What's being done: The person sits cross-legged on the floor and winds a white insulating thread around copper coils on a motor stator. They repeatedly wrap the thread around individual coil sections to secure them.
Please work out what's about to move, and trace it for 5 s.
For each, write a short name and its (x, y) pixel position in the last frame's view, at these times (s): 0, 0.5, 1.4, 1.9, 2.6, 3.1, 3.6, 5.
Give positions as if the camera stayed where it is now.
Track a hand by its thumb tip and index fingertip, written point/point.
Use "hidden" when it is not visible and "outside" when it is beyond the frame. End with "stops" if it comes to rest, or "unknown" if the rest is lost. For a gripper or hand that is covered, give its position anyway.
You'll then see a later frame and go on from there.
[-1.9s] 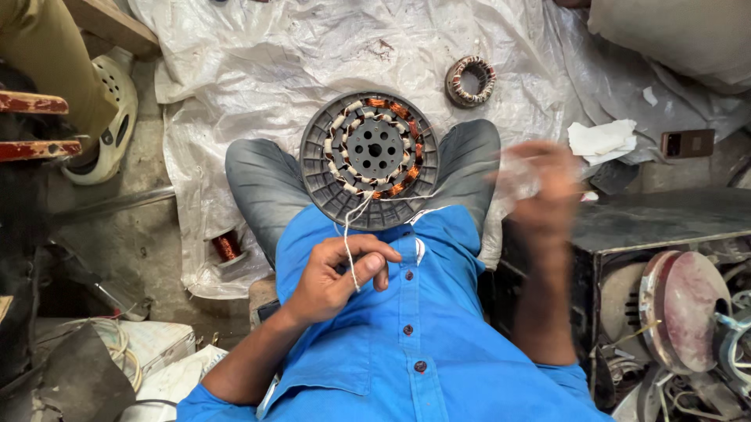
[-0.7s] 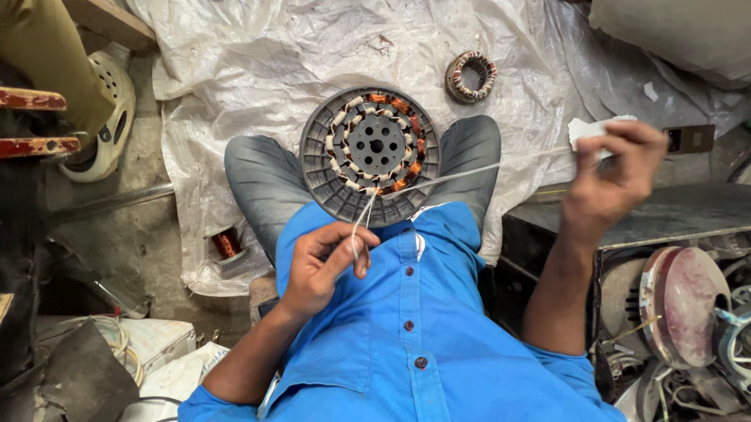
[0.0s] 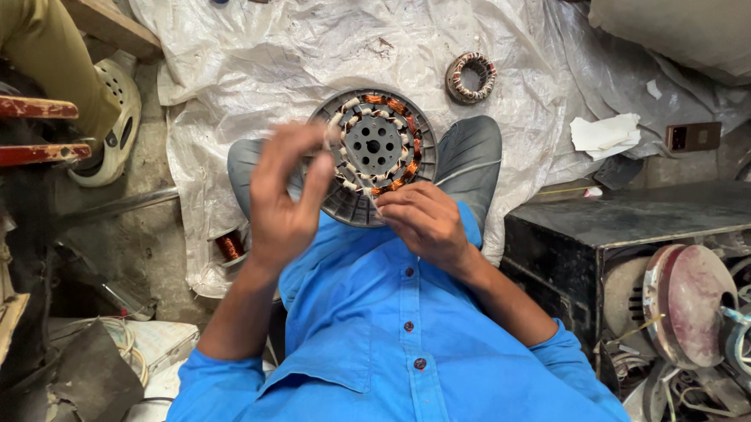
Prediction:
white insulating thread: (366, 193) (386, 155) (386, 143) (384, 141) (383, 144) (390, 166) (384, 219) (379, 255)
left hand: (327, 165)/(332, 151) (361, 204)/(365, 188) (363, 202)/(365, 187) (364, 199)/(363, 184) (366, 201)/(368, 188) (365, 210)/(367, 193) stops
right hand: (380, 218)/(382, 209) (382, 221)/(386, 213) (373, 184)/(384, 179) (374, 180)/(381, 173) (372, 179)/(380, 175) (385, 198)/(401, 189) (398, 252)/(404, 245) (387, 307)/(386, 301)

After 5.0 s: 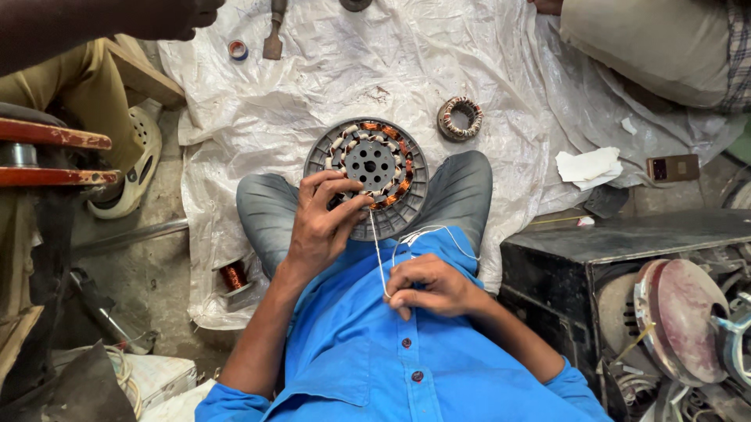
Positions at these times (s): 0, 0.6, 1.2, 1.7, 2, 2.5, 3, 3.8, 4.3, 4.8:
white insulating thread: (379, 258) (361, 264) (365, 267) (387, 279) (390, 284) (393, 283) (394, 285) (391, 259) (402, 241) (322, 250)
left hand: (364, 215)/(368, 200) (360, 224)/(361, 209) (361, 221)/(364, 205) (373, 273)/(384, 263) (381, 287)/(383, 275) (384, 286)/(384, 277) (384, 281)/(382, 275) (378, 284)/(372, 271) (353, 266)/(333, 229) (160, 278)/(179, 273)
right hand: (387, 307)/(386, 302) (369, 321)/(363, 316) (376, 316)/(371, 313) (403, 295)/(395, 293) (405, 295)/(398, 292) (405, 293)/(400, 288) (405, 295)/(400, 290) (412, 256)/(411, 246) (407, 253)/(408, 239) (453, 221)/(454, 205)

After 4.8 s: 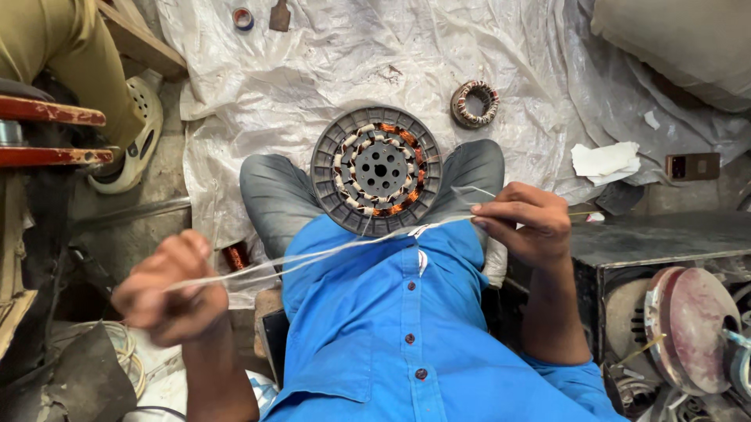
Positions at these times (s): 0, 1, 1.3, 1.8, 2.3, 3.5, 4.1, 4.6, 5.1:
white insulating thread: (334, 250) (404, 224) (388, 248) (405, 261) (398, 247) (392, 233) (392, 232) (395, 233) (388, 234)
left hand: (168, 274)/(187, 269) (319, 262)/(285, 214) (385, 261)/(384, 243) (375, 270)/(371, 249) (396, 247)/(384, 222) (375, 229)/(375, 215) (376, 221)/(376, 213) (376, 231)/(361, 218) (369, 231)/(361, 225)
right hand: (471, 222)/(473, 206) (423, 254)/(426, 240) (406, 252)/(408, 238) (416, 222)/(419, 215) (416, 247)/(417, 237) (411, 224)/(415, 212) (408, 238)/(411, 223) (414, 206)/(420, 201) (406, 199)/(409, 195)

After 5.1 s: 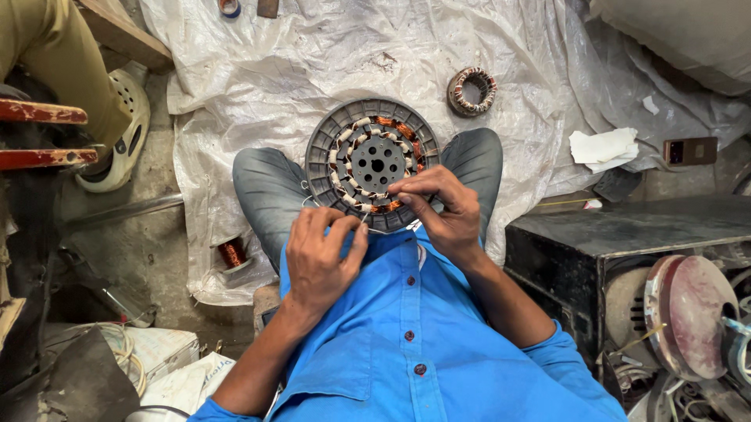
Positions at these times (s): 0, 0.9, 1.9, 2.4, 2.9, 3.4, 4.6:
white insulating thread: (383, 231) (380, 231) (379, 221) (374, 250) (364, 257) (408, 214) (373, 246)
left hand: (364, 228)/(355, 222) (368, 229)/(371, 219) (383, 234)/(371, 226) (389, 266)/(396, 248) (378, 318)/(401, 279) (343, 266)/(390, 257) (366, 305)/(402, 302)
right hand: (401, 194)/(404, 191) (382, 190)/(384, 179) (390, 196)/(391, 178) (397, 319)/(372, 303) (392, 271)/(386, 258) (610, 144)/(635, 136) (387, 255)/(387, 235)

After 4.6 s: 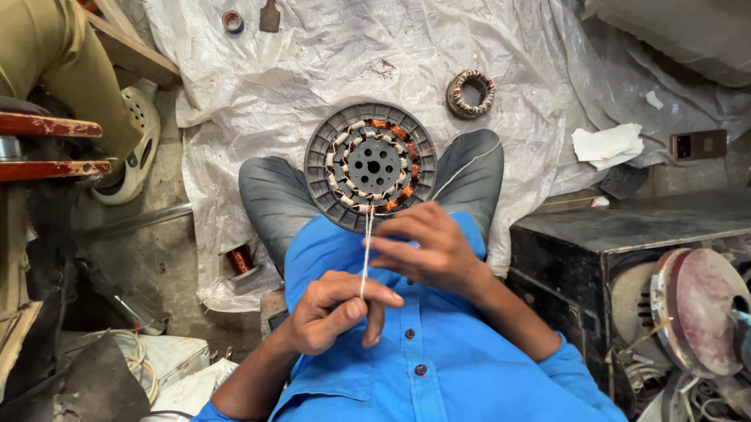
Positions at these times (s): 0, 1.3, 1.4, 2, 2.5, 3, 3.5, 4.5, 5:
white insulating thread: (367, 249) (366, 164) (365, 161) (364, 165) (366, 177) (397, 227) (397, 210) (374, 269) (402, 295)
left hand: (360, 306)/(397, 303) (363, 222)/(363, 209) (363, 223)/(362, 211) (364, 219)/(367, 207) (368, 225)/(365, 207) (372, 226)/(371, 210) (367, 221)/(362, 202) (367, 218)/(365, 200) (388, 268)/(400, 257)
right hand: (383, 258)/(382, 238) (373, 197)/(377, 190) (370, 188)/(375, 181) (367, 184)/(372, 178) (401, 227)/(410, 212) (465, 241)/(470, 235) (412, 217)/(428, 191) (389, 329)/(392, 323) (416, 321)/(415, 316)

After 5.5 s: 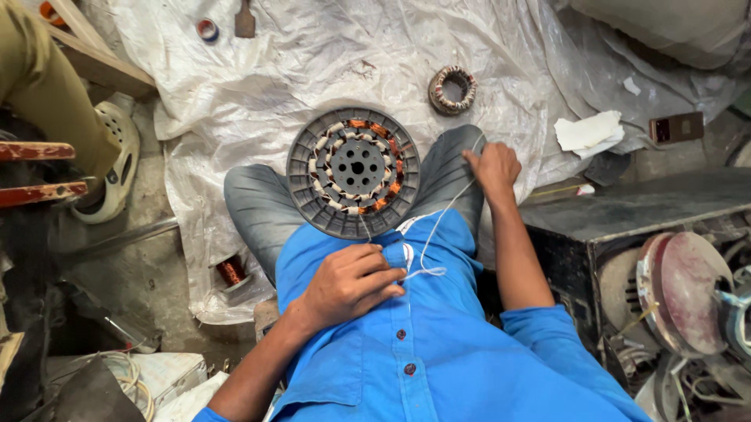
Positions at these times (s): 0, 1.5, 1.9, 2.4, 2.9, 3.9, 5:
white insulating thread: (425, 260) (439, 227) (402, 272) stops
left hand: (402, 296)/(402, 274) (344, 263)/(345, 252) (375, 254)/(369, 248) (344, 242)/(355, 249) (348, 234)/(355, 234) (368, 227)/(348, 227) (354, 232)/(357, 220)
right hand: (463, 153)/(485, 155) (599, 154)/(603, 155) (416, 250)/(417, 218) (396, 218)/(398, 203) (397, 224)/(403, 218) (387, 181)/(391, 180) (365, 175)/(370, 168)

